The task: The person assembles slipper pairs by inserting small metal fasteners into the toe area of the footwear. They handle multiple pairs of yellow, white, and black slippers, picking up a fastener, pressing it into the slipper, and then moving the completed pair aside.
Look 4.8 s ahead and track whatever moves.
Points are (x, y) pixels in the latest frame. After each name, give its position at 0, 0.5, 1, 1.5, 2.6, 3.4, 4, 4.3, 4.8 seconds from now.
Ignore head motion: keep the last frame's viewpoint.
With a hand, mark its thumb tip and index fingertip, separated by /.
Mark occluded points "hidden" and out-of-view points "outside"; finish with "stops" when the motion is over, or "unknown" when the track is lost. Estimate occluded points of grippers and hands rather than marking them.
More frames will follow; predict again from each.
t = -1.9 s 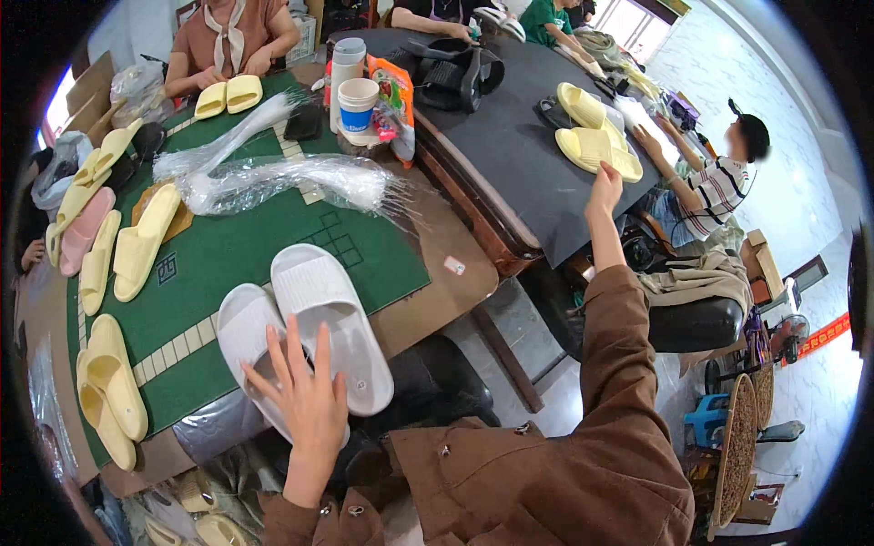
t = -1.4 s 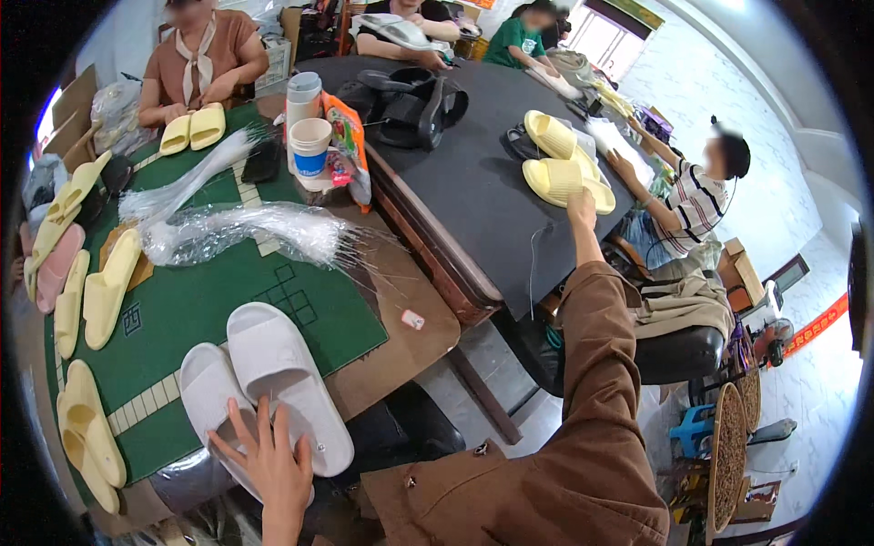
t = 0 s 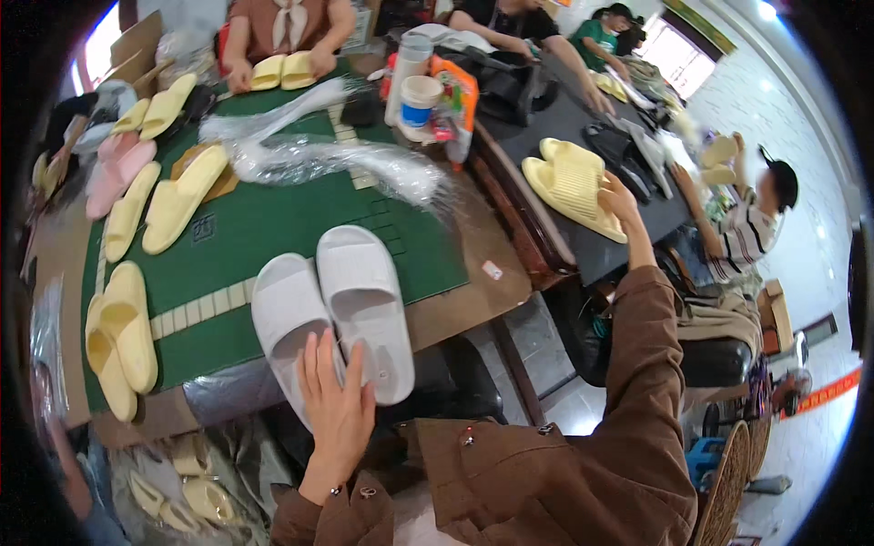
pair of white slippers: (335, 321) (323, 328) (317, 317) (195, 313) (115, 331) stops
pair of yellow slippers: (574, 187) (570, 192) (439, 279) (409, 290) (329, 302) (336, 278) (341, 304) (346, 318) (316, 321)
thin clear plastic fastener: hidden hidden hidden hidden hidden hidden hidden (446, 428) (338, 321)
left hand: (365, 387)/(359, 347) (393, 368)/(365, 328) (374, 345)/(346, 315) (206, 328)/(198, 300) (236, 305)/(234, 289) (346, 278)/(337, 238) (354, 299)/(337, 253) (353, 299)/(337, 254) (374, 350)/(380, 293)
right hand: (601, 194)/(602, 176) (601, 178)/(598, 176) (463, 264)/(461, 250) (428, 278)/(433, 275) (349, 302)/(340, 277) (325, 321)/(290, 305) (384, 455)/(375, 428) (403, 485)/(405, 458) (356, 316)/(298, 292)

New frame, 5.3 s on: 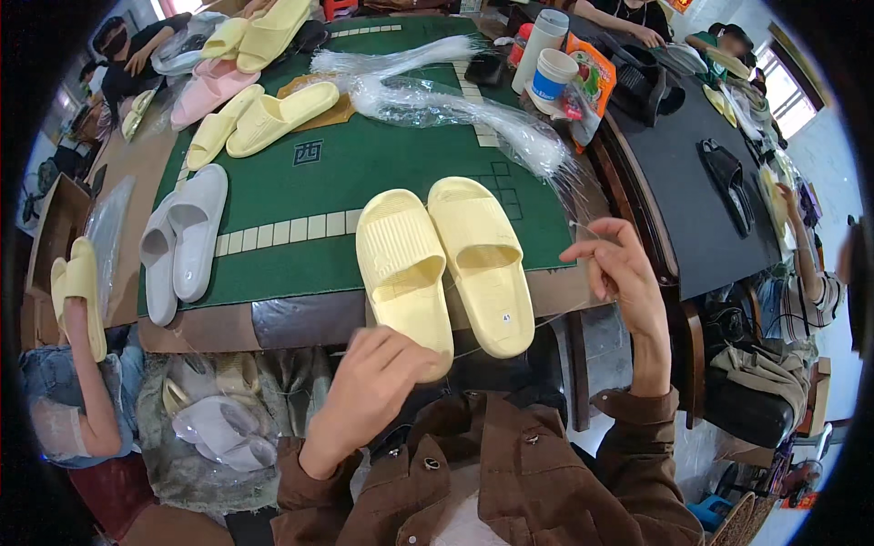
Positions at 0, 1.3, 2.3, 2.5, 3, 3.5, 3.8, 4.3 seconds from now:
thin clear plastic fastener: (526, 330) (457, 310) (452, 279) (417, 197) (423, 184) (402, 192) (420, 183) (426, 191)
left hand: (417, 364)/(430, 356) (475, 305)/(428, 253) (464, 267)/(435, 253) (462, 269)/(434, 260) (461, 264)/(439, 262) (463, 263)/(436, 256) (465, 268)/(435, 258) (422, 198)/(421, 180)
right hand: (602, 245)/(589, 234) (486, 271)/(491, 261) (469, 256)/(467, 255) (484, 280)/(480, 261) (441, 184)/(440, 180) (393, 199)/(407, 197) (424, 157)/(430, 163) (435, 170)/(435, 179)

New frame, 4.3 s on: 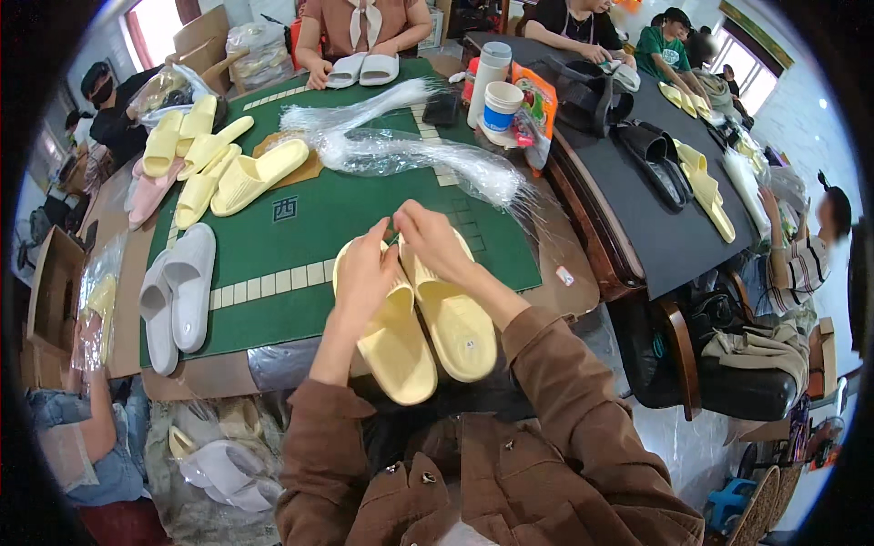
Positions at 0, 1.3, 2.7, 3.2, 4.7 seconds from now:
pair of yellow slippers: (415, 311) (415, 311) (415, 311) (415, 311) (358, 289)
left hand: (390, 241)/(388, 225) (387, 231)/(388, 229) (382, 229)/(385, 224) (374, 236)/(373, 211) (364, 311)/(357, 278)
right hand: (399, 215)/(401, 223) (402, 213)/(402, 209) (396, 224)/(392, 206) (610, 100)/(588, 88) (513, 295)/(495, 282)

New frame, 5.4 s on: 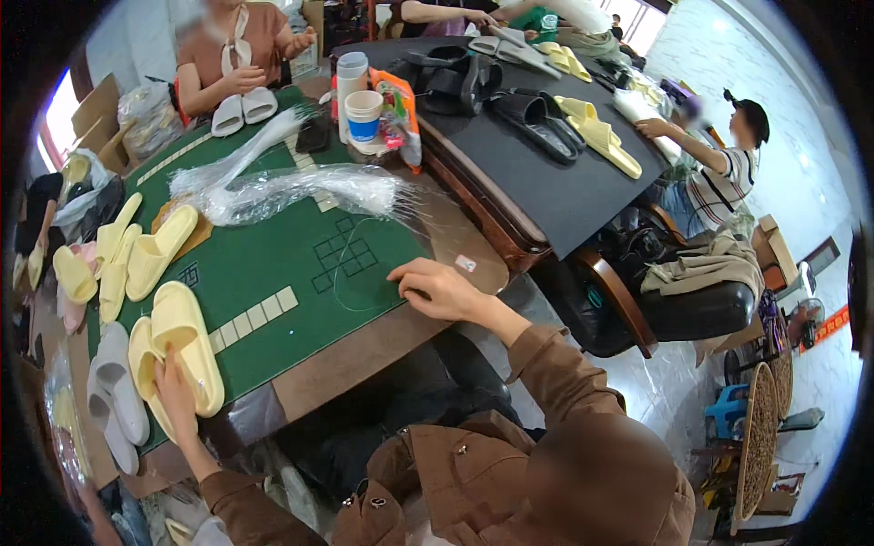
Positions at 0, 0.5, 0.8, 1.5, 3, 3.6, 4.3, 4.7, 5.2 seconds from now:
stack of clear plastic bags: (646, 120) (646, 120) (646, 120) (683, 186) (155, 278) (114, 379) (104, 372) (62, 414) (62, 414)
thin clear plastic fastener: (341, 293) (341, 293) (341, 293) (341, 293) (341, 293) (341, 293) (341, 293) (402, 254) (544, 149)
left hand: (176, 369)/(168, 344) (171, 366)/(163, 343) (166, 368)/(158, 353) (332, 286)/(319, 259) (100, 328)/(36, 289) (136, 410)/(116, 400) (92, 420)/(76, 410) (180, 363)/(158, 334) (221, 359)/(198, 339)
right hand: (410, 292)/(410, 292) (523, 221)/(518, 220) (597, 201)/(590, 196) (714, 239)/(691, 206) (127, 213)/(116, 237) (118, 372)/(117, 385) (414, 258)/(396, 250) (420, 236)/(416, 231) (570, 140)/(566, 138)

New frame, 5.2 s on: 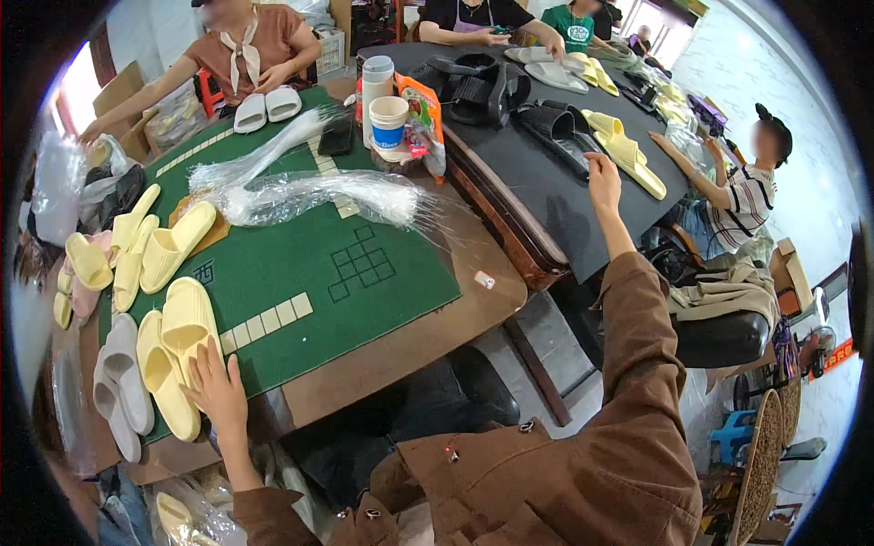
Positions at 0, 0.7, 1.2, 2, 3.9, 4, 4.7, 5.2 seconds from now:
pair of black slippers: (559, 136) (560, 139) (568, 137) (569, 213) (328, 331) (331, 330) (309, 347) (309, 347)
thin clear plastic fastener: (567, 164) (543, 158) (531, 156) (546, 209) (308, 328) (310, 328) (298, 365) (275, 417)
left hand: (230, 360)/(207, 339) (235, 375)/(205, 351) (233, 371)/(206, 349) (230, 367)/(207, 348) (272, 329)/(264, 292) (275, 332)/(266, 295) (365, 386)/(324, 326) (217, 418)/(222, 388)
right hand: (594, 155)/(589, 152) (574, 134)/(583, 126) (584, 146)/(592, 138) (584, 197)/(583, 187) (361, 276)/(325, 249) (364, 281)/(325, 254) (351, 332)/(326, 306) (417, 359)/(400, 362)

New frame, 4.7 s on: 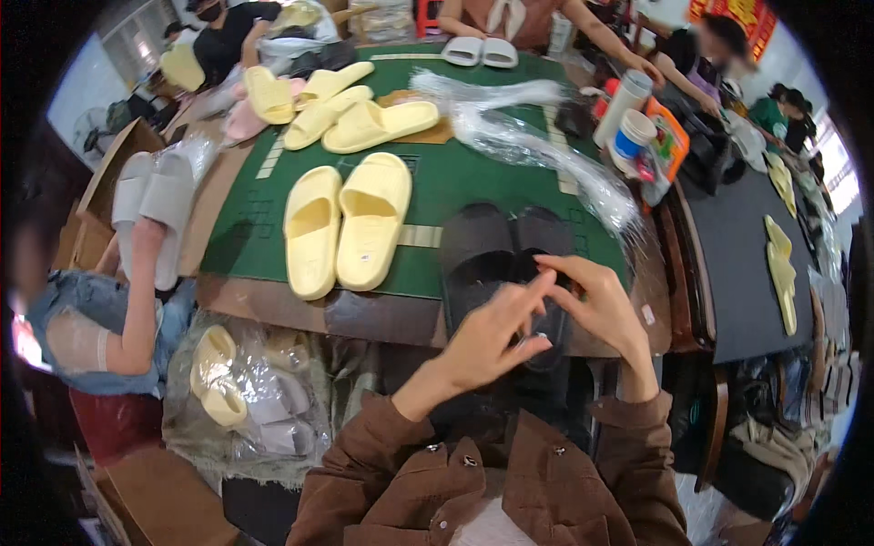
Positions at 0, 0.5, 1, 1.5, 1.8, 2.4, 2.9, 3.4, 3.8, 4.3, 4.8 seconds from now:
pair of black slippers: (507, 273) (507, 273) (507, 273) (507, 273) (507, 273) (504, 283) (504, 285) (500, 286) (500, 290) (499, 294) (505, 288)
thin clear plastic fastener: (539, 293) (497, 324) (498, 386) (503, 362) (504, 370) (516, 214) (515, 211) (510, 203) (507, 205) (493, 206) (515, 203)
left hand: (542, 344)/(547, 274) (387, 294)/(414, 271) (453, 318)/(424, 284) (464, 342)/(481, 319) (480, 320)/(487, 300) (532, 300)/(495, 265) (519, 289)/(496, 265) (520, 283)/(494, 277) (521, 279)/(496, 267) (519, 279)/(493, 267) (515, 288)/(503, 271)
right hand: (551, 292)/(542, 258) (586, 346)/(574, 340) (574, 363)/(561, 347) (557, 340)/(544, 323) (544, 323)/(544, 303) (529, 276)/(526, 257) (531, 273)/(527, 263) (554, 257)/(544, 243) (512, 195)/(516, 191) (488, 201)/(501, 204) (532, 172)/(529, 177)

